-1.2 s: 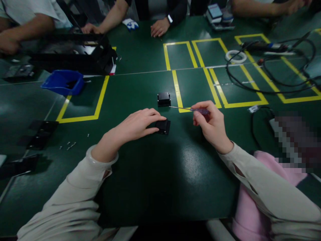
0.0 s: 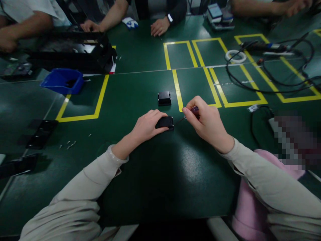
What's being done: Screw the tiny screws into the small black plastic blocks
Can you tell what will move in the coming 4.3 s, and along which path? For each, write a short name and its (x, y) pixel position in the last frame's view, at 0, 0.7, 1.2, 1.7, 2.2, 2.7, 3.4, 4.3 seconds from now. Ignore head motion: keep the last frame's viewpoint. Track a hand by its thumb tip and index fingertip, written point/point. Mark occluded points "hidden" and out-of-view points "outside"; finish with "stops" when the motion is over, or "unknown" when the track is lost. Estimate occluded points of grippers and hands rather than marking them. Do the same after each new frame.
small screwdriver with dark purple handle: (186, 116) (184, 114) (182, 114) (181, 113) stops
right hand: (182, 110)/(188, 114) (178, 109)/(182, 112) (176, 109)/(180, 111) (176, 107)/(178, 109) (175, 110)/(175, 111) (178, 110)/(178, 111) (175, 111)/(178, 112) (176, 112)/(177, 113)

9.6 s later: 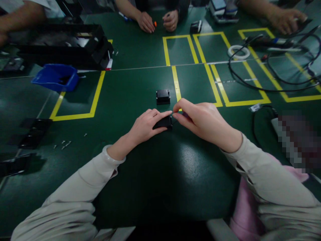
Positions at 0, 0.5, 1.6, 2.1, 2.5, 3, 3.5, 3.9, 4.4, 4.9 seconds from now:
small screwdriver with dark purple handle: (181, 112) (181, 113) (182, 113) (185, 113) (193, 118) (198, 119) (199, 119) (194, 120) stops
left hand: (166, 128)/(169, 113) (166, 127)/(171, 114) (164, 127)/(169, 118) (163, 128)/(170, 118) (163, 128)/(172, 119) (168, 127)/(175, 119) (171, 127)/(175, 119) (168, 126)/(171, 118) stops
right hand: (175, 114)/(175, 113) (175, 114)/(174, 113) (176, 115)/(174, 113) (178, 113)/(177, 110) (192, 112)/(194, 113) (198, 110)/(200, 114) (201, 109)/(200, 114) (196, 114)/(196, 116) (195, 113)/(195, 117) (194, 115)/(193, 115)

